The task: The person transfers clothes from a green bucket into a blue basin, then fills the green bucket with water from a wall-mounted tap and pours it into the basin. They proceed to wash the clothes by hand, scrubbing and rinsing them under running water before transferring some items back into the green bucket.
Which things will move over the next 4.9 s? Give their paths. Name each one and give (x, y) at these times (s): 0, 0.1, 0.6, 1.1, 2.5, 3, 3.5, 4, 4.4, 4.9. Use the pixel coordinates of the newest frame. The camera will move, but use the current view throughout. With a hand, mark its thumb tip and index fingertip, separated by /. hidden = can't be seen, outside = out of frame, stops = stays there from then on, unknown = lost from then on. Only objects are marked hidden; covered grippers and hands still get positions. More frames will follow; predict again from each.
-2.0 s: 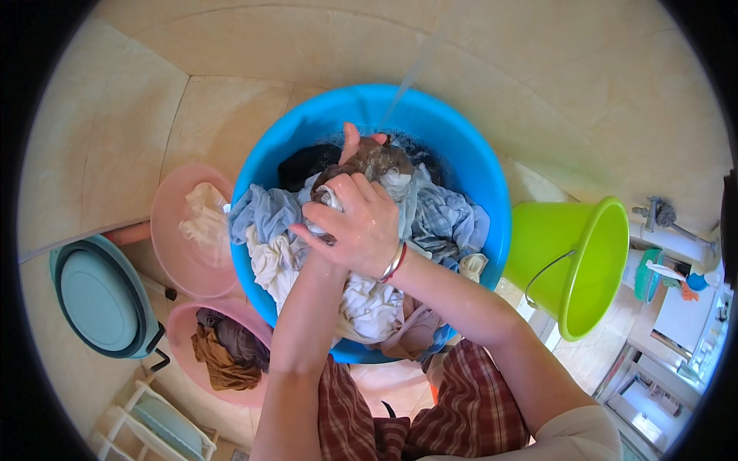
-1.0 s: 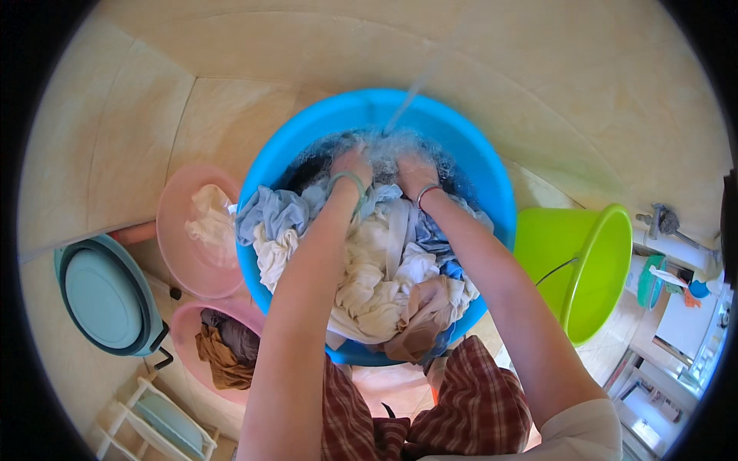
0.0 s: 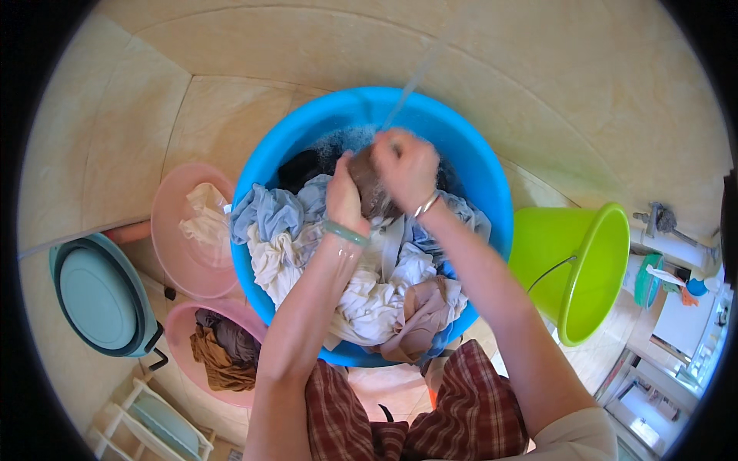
brown and white garment: (371, 182) (376, 179) (374, 168) (372, 157) (417, 219) (409, 245) (419, 261) (402, 227) (404, 269) (517, 306)
left hand: (348, 151)/(363, 152) (345, 142)/(352, 147) (353, 177)/(354, 155) (354, 149)/(337, 139) (427, 215)/(410, 220) (444, 305)/(455, 296) (446, 316)/(445, 309) (363, 201)/(374, 181) (379, 239)/(383, 228) (528, 265)/(523, 262)
right hand: (377, 140)/(385, 149) (392, 140)/(397, 145) (385, 178)/(379, 161) (392, 174)/(397, 162) (445, 181)/(426, 176) (394, 203)/(388, 226) (380, 222)/(402, 242) (453, 192)/(420, 178) (447, 280)/(452, 256) (517, 333)/(550, 246)

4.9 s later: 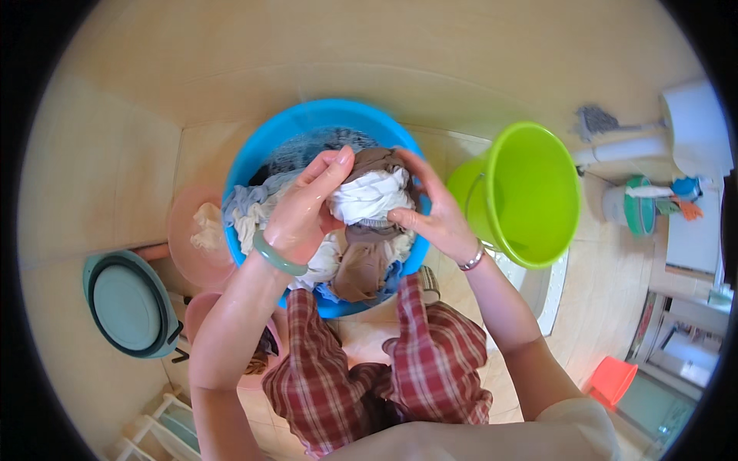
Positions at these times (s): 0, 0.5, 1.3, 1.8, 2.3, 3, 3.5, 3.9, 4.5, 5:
brown and white garment: (371, 192) (532, 195) hidden hidden hidden hidden hidden hidden hidden hidden
cream and light blue shirt: (256, 213) (256, 213) (281, 197) (227, 148) (299, 159) (301, 164) (272, 177) (279, 184) (302, 164) (295, 163)
left hand: (342, 153)/(357, 159) (501, 206)/(501, 183) (259, 178)/(255, 179) (154, 116)/(191, 92) (269, 161)/(265, 152) (301, 168)/(290, 156) (271, 158)/(288, 148) (286, 168)/(298, 159) (288, 164)/(288, 160) (288, 148)/(300, 145)
right hand: (385, 216)/(400, 152) (561, 208)/(564, 207) (337, 212)/(333, 197) (263, 226)/(267, 190) (324, 136)/(332, 136) (323, 170)/(322, 168) (292, 225)/(272, 200) (273, 203)/(274, 188) (330, 170)/(320, 158) (305, 173)/(303, 170)

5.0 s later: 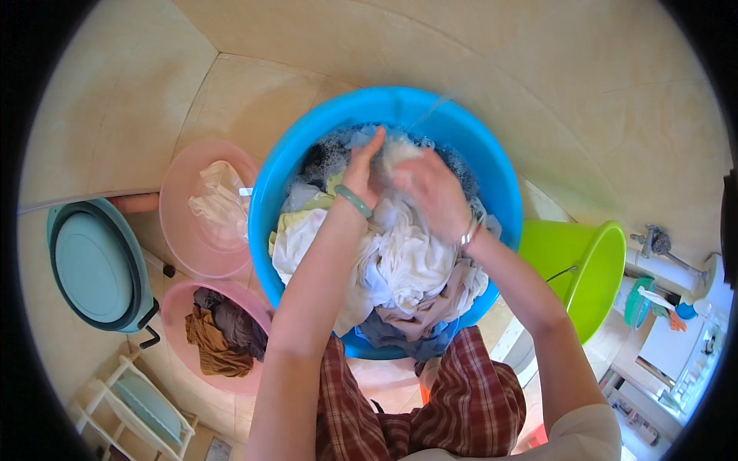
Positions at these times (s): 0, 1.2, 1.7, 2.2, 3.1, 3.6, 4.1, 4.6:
cream and light blue shirt: (395, 164) (391, 193) (354, 224) (402, 164) (385, 172) (393, 175) (404, 170) (391, 181)
left hand: (379, 133)/(391, 133) (373, 237)/(322, 163) (324, 208)/(330, 186) (366, 159)/(365, 129) (351, 131)/(366, 138) (377, 156)/(411, 158) (378, 145)/(376, 148) (387, 148)/(372, 138)
right hand: (404, 183)/(400, 177) (429, 211)/(410, 187) (417, 283)/(418, 220) (475, 165)/(485, 129) (401, 183)/(400, 161) (344, 228)/(347, 207) (437, 148)/(445, 141) (405, 170)/(395, 155)

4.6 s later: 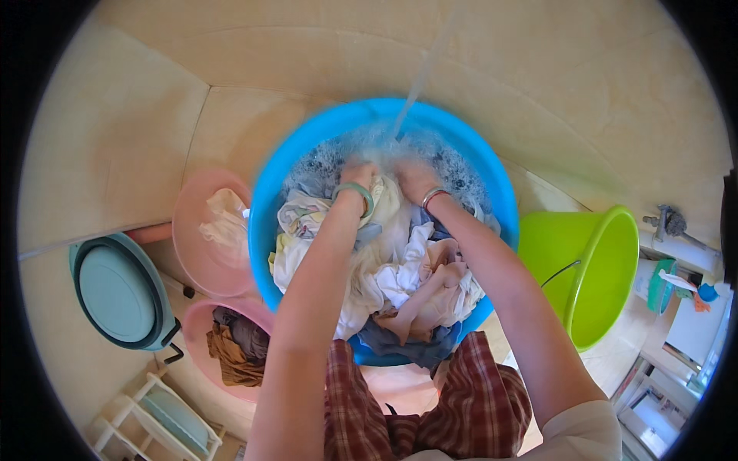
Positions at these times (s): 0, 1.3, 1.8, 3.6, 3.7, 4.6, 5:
cream and light blue shirt: (386, 190) (387, 182) (393, 193) (368, 177) (382, 184) (395, 199) (417, 188)
left hand: (378, 158)/(364, 149) (353, 155)/(349, 151) (373, 149)/(371, 146) (368, 151)/(386, 156) (375, 151)/(396, 157) (369, 171)/(381, 170) (353, 211)/(344, 143)
right hand: (398, 177)/(387, 164) (421, 159)/(421, 144) (410, 176)/(399, 164) (381, 213)/(356, 201) (379, 232)/(354, 219) (431, 152)/(432, 151) (483, 165)/(487, 161)

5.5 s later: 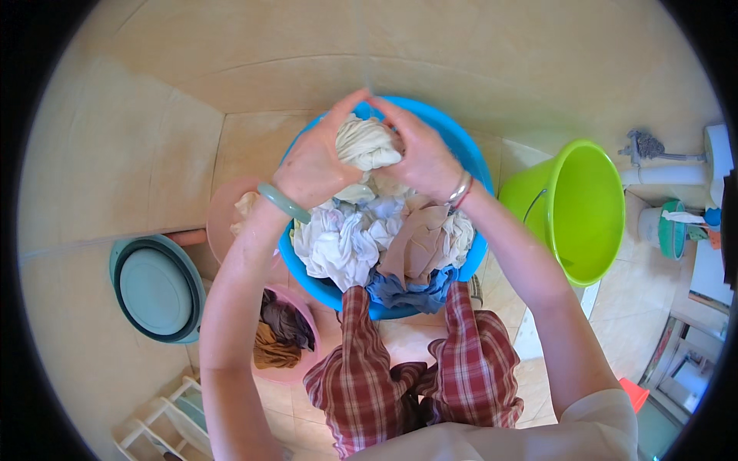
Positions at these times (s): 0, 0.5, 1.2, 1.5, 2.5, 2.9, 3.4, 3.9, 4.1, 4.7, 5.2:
cream and light blue shirt: (368, 145) (364, 139) (390, 158) (389, 166) (383, 149) (407, 184) (420, 168) (418, 169) (413, 178) (410, 193) (403, 204)
left hand: (357, 164)/(363, 102) (362, 157)/(370, 82) (364, 167)/(363, 141) (380, 167)/(380, 161) (363, 171)/(352, 159) (348, 155)/(381, 141) (389, 176)/(410, 167) (434, 200)/(381, 166) (430, 195)/(391, 167) (388, 192)/(414, 188) (380, 192)/(391, 179)
right hand: (383, 162)/(374, 110) (367, 170)/(359, 105) (409, 176)/(409, 137) (396, 174)/(392, 153) (398, 155)/(398, 130) (412, 223)/(421, 186) (439, 127)/(429, 119) (416, 138)/(409, 124) (403, 151)/(399, 130) (431, 136)/(399, 127) (431, 163)/(421, 153)

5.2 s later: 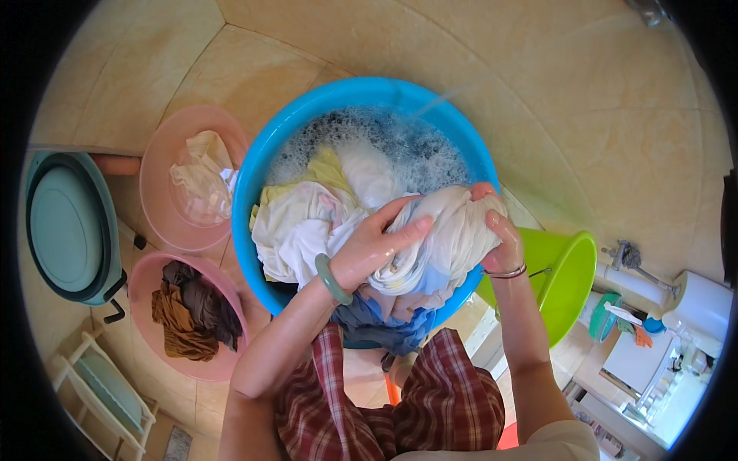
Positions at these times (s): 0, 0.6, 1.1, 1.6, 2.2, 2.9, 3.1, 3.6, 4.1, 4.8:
cream and light blue shirt: (438, 240) (429, 224) (432, 235) (438, 230) (440, 220) (468, 244) (421, 249) (456, 287) (605, 322) (562, 304)
left hand: (424, 218)/(422, 199) (429, 222)/(413, 193) (475, 311)/(481, 305) (458, 296)/(465, 285) (444, 279)/(459, 264) (441, 247)/(453, 240) (353, 172)/(365, 174) (435, 206)/(419, 187) (674, 291)/(665, 267) (592, 294)/(588, 282)
right hand: (499, 213)/(478, 190) (471, 199)/(440, 188) (439, 177)/(426, 179) (425, 198)/(424, 188) (423, 195)/(424, 185) (487, 195)/(477, 191) (491, 270)/(490, 224) (522, 297)/(530, 290) (586, 329)/(586, 324) (576, 296)/(575, 297)

